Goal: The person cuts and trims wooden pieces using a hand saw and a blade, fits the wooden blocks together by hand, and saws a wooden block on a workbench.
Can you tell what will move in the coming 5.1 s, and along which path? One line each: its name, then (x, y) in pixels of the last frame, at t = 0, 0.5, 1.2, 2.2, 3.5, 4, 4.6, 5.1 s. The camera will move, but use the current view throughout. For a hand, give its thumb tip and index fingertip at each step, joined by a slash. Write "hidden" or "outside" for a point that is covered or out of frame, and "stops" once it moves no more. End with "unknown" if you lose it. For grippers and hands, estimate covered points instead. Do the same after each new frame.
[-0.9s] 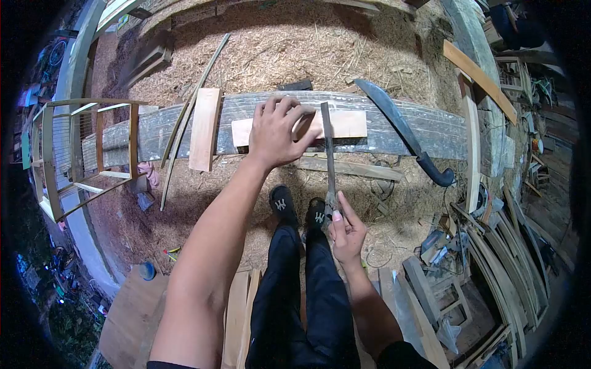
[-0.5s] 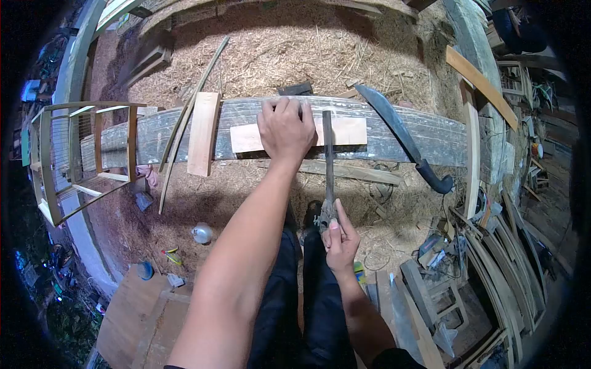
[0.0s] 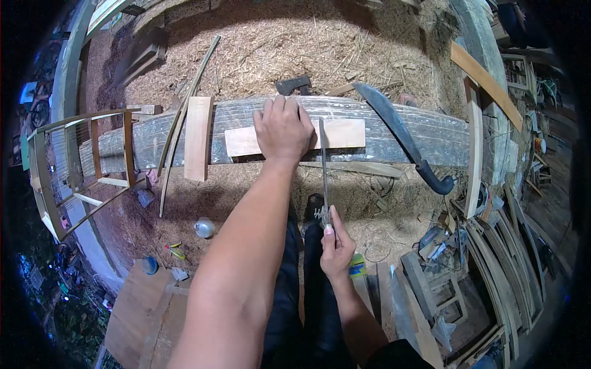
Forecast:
hand saw with dark wooden handle: (325, 183) (324, 177) (323, 167) (325, 173) (326, 169) (323, 203) (327, 207) (328, 231)
pale rectangular wooden block: (296, 137) (296, 136) (297, 133) (298, 134) (299, 137) (299, 146) (300, 142) (303, 149)
left hand: (300, 108)/(295, 109) (299, 110)/(294, 110) (298, 109)/(293, 111) (297, 107)/(292, 110) (305, 118)/(296, 120) (303, 151)/(305, 131) (307, 153)/(309, 130) (314, 159)/(316, 138)
right hand: (329, 228)/(331, 210) (326, 218)/(329, 201) (327, 207)/(329, 193) (326, 236)/(345, 206) (328, 211)/(338, 194) (324, 229)/(336, 213) (332, 231)/(340, 219) (334, 250)/(338, 241)

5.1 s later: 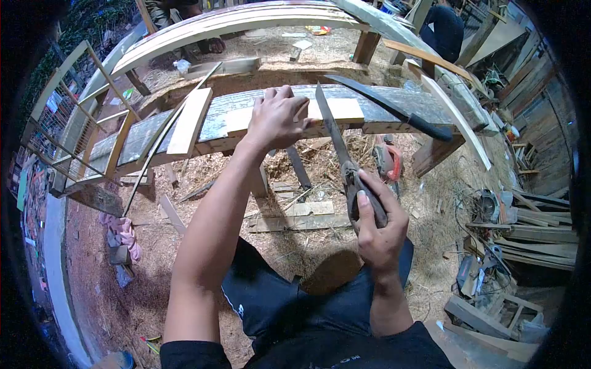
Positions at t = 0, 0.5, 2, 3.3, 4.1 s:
hand saw with dark wooden handle: (344, 157) (343, 145) (344, 147) (341, 134) (344, 179)
pale rectangular wooden block: (294, 114) (295, 113) (307, 115) stops
left hand: (306, 122)/(304, 101) (304, 121)/(304, 105) (316, 100)/(310, 103) (315, 90)/(307, 96) (316, 93)/(308, 97)
right hand: (364, 195)/(363, 173) (362, 174)/(352, 159) (355, 185)/(352, 163) (354, 175)/(347, 159) (354, 220)/(349, 202)

